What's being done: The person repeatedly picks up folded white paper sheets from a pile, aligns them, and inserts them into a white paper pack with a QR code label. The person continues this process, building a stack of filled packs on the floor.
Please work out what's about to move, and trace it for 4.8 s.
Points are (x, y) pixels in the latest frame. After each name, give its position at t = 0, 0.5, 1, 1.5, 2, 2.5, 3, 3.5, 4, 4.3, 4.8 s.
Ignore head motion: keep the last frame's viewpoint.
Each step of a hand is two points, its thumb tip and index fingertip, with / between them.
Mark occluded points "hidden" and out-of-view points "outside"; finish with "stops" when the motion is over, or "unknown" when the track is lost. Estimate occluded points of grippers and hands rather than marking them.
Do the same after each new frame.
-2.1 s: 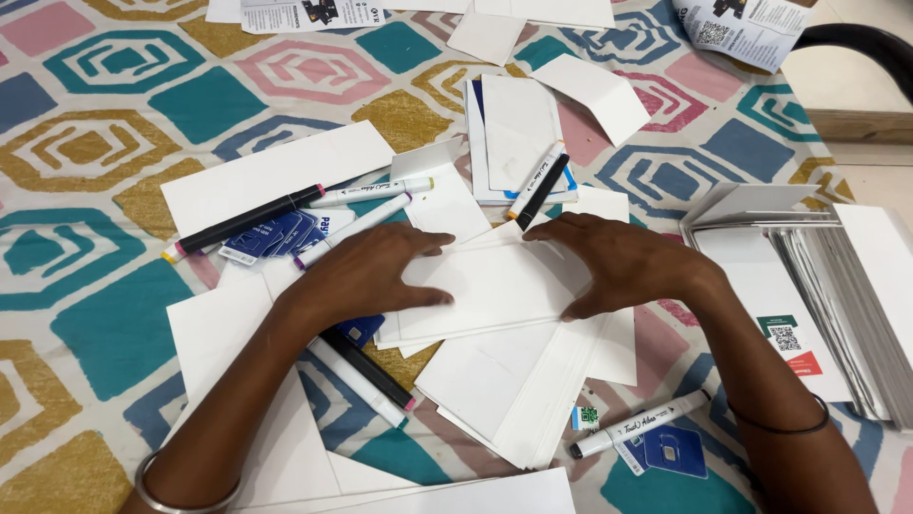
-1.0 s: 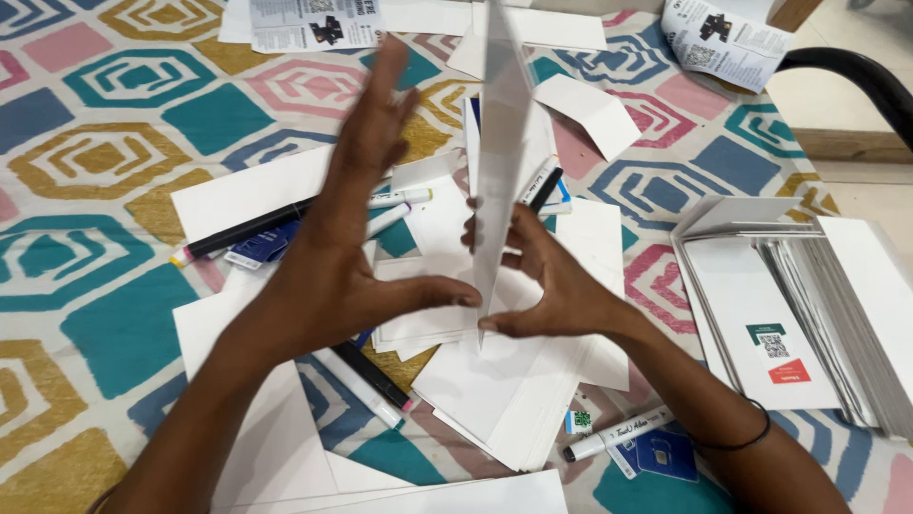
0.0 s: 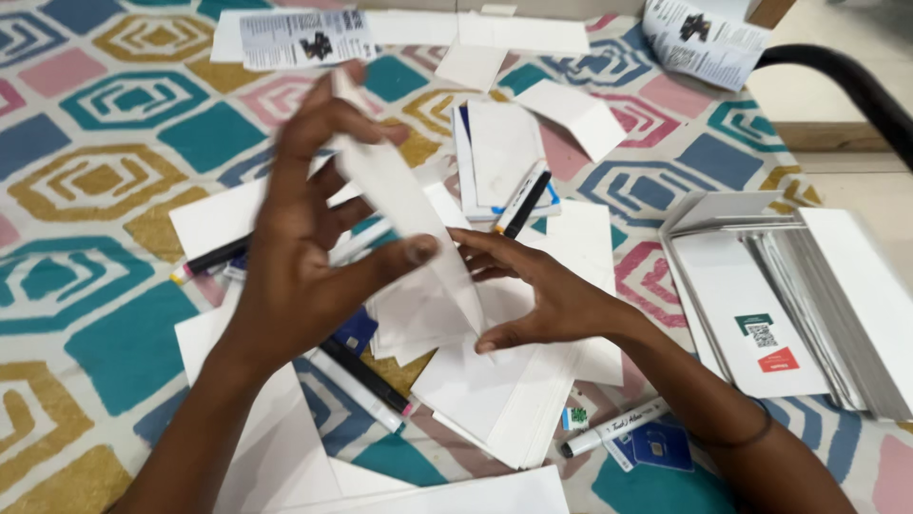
bunch of folded white paper sheets: (411, 214) (559, 323) (903, 285) (863, 286) (858, 282) (857, 282) (856, 281) (853, 284) (869, 295) stops
bunch of folded white paper sheets: (407, 300) (407, 300) (407, 300) (407, 300) (407, 300) (407, 300) (407, 300) (407, 300) (407, 300) (474, 291) (480, 299)
left hand: (430, 253)/(373, 124) (534, 336)/(485, 234) (857, 309)/(813, 246) (868, 325)/(811, 273) (870, 326)/(812, 276) (871, 326)/(815, 270) (872, 327)/(817, 274) (864, 329)/(823, 275) (618, 343)/(624, 286) (456, 324)/(453, 245) (450, 342)/(445, 264)
right hand: (480, 356)/(451, 232) (666, 480)/(657, 338) (898, 383)/outside (873, 378)/outside (867, 371)/outside (863, 370)/outside (856, 367)/outside (858, 369)/outside (633, 348)/(630, 274) (537, 326)/(507, 246) (533, 336)/(495, 263)

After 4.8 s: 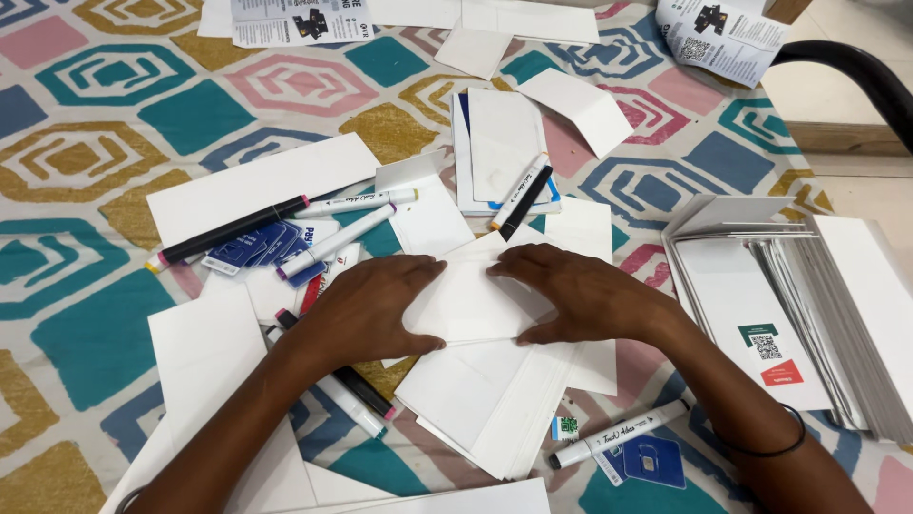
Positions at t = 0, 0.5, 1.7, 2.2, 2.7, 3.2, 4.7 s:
bunch of folded white paper sheets: (471, 300) (476, 296) (448, 270) (429, 274) (394, 264) (564, 359) (903, 315)
left hand: (435, 348)/(435, 265) (440, 354)/(459, 245) (480, 395)/(491, 281) (462, 370)/(447, 292) (427, 324)/(369, 240) (520, 337)/(477, 269) (864, 401)/(848, 297)
right hand: (522, 347)/(487, 266) (537, 352)/(500, 238) (471, 425)/(437, 281) (469, 417)/(456, 272) (467, 420)/(444, 273) outside/(663, 368) (881, 408)/outside

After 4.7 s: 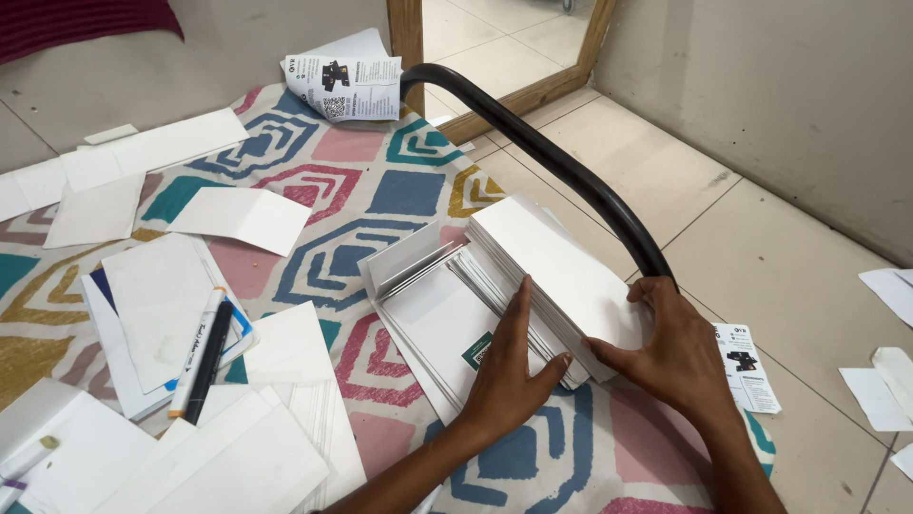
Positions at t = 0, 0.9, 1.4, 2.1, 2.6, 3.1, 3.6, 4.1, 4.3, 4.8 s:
bunch of folded white paper sheets: (214, 464) (214, 464) (214, 464) (214, 464) (190, 508) outside outside outside outside (32, 504)
left hand: (569, 359)/(520, 280) (566, 362)/(522, 282) (569, 368)/(532, 287) (326, 510)/(312, 416) outside/(141, 480) outside/(125, 479) outside/(125, 483) outside/(152, 491) outside/(109, 500) outside
right hand: (588, 351)/(638, 299) (581, 353)/(628, 301) (578, 350)/(618, 305) (406, 499)/(363, 425) (302, 505)/(217, 433) outside/(191, 435) outside/(204, 444) outside/(214, 440) outside/(209, 436) outside/(188, 394)

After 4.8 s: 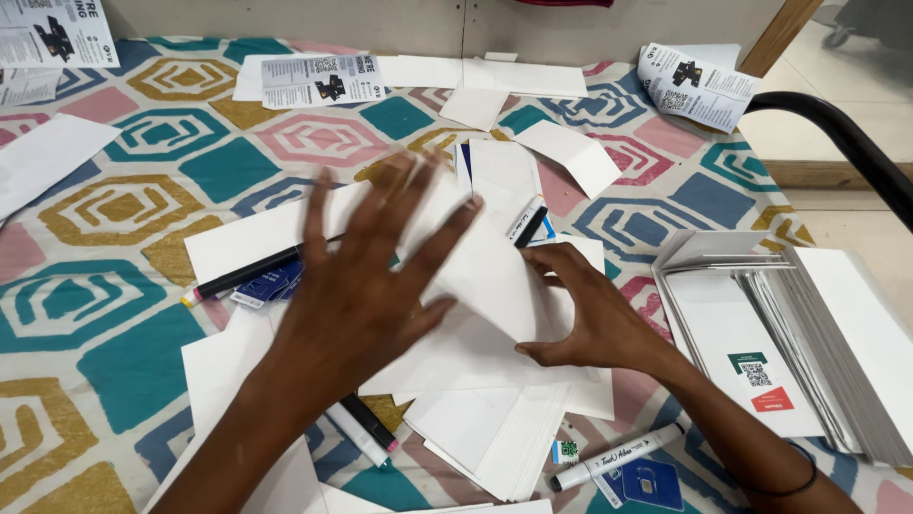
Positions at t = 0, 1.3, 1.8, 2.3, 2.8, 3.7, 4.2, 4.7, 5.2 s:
bunch of folded white paper sheets: (471, 257) (435, 271) (539, 354) (865, 318) (862, 326) (844, 321) (849, 319) (846, 319) (849, 329)
left hand: (453, 309)/(464, 206) (428, 283)/(394, 230) (507, 313)/(480, 275) (848, 253)/(790, 176) (845, 335)/(778, 292) (856, 340)/(800, 295) (858, 342)/(803, 297) (859, 348)/(809, 295) (781, 359)/(759, 299)
right hand: (523, 356)/(522, 252) (495, 418)/(475, 287) (665, 497)/(634, 366) outside (874, 404)/outside (856, 400)/outside (852, 399)/outside (855, 398)/outside (812, 390)/(847, 338)

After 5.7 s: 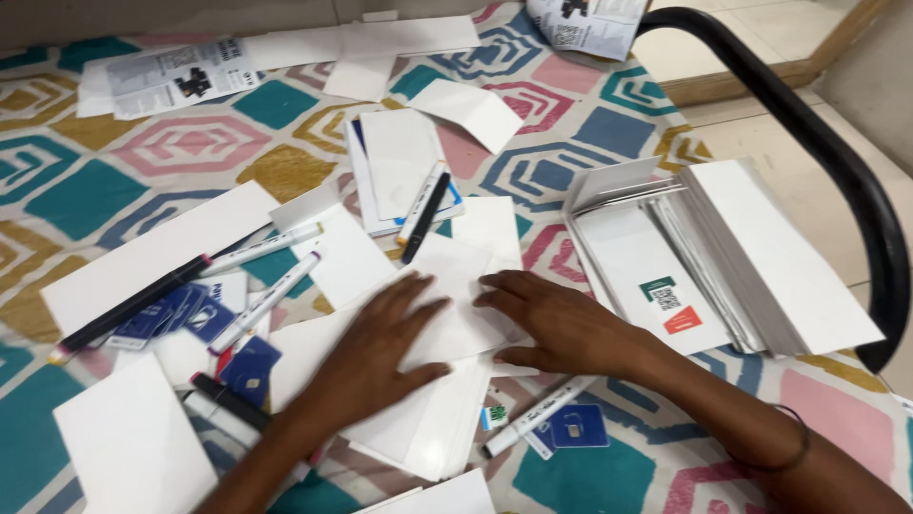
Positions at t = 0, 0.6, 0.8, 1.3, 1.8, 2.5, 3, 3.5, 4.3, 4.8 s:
bunch of folded white paper sheets: (414, 336) (409, 331) (410, 335) (403, 346) (392, 347) (404, 353) (405, 356) (383, 235) (404, 255) (424, 255)
left hand: (445, 370)/(443, 299) (388, 383)/(375, 280) (398, 384)/(386, 265) (396, 419)/(386, 288) (370, 403)/(387, 267) (377, 426)/(381, 286) (362, 414)/(389, 285) (372, 332)/(192, 167) (427, 377)/(369, 212) (426, 386)/(389, 230)
right hand: (499, 361)/(481, 300) (465, 359)/(415, 284) (468, 363)/(404, 281) (467, 369)/(396, 293) (447, 386)/(396, 293) (456, 378)/(398, 304) (465, 387)/(410, 300) (430, 354)/(407, 234) (417, 405)/(391, 279) (419, 410)/(400, 312)

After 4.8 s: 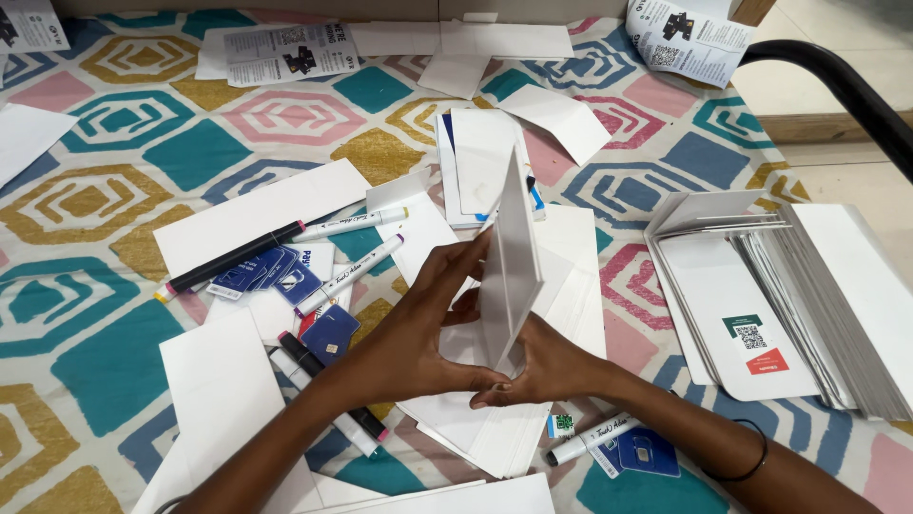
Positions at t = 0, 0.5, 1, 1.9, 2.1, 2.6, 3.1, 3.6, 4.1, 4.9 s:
bunch of folded white paper sheets: (511, 257) (460, 258) (624, 284) (888, 277) (882, 270) (866, 267) (866, 267) (858, 268) (885, 293) (885, 293)
bunch of folded white paper sheets: (454, 407) (454, 407) (454, 407) (454, 407) (454, 407) (454, 407) (454, 407) (454, 407) (454, 407) (485, 333)
left hand: (504, 386)/(487, 227) (501, 362)/(476, 230) (669, 394)/(630, 251) (840, 292)/(786, 255) (838, 291)/(788, 251) (837, 295)/(790, 252) (848, 303)/(801, 256) (865, 305)/(810, 256) (564, 352)/(577, 311) (477, 394)/(493, 284)
right hand: (482, 409)/(470, 309) (488, 404)/(497, 246) (668, 453)/(690, 300) (870, 364)/outside (864, 364)/outside (852, 364)/outside (848, 364)/outside (854, 358)/outside (652, 371)/(645, 296) (556, 364)/(507, 285)

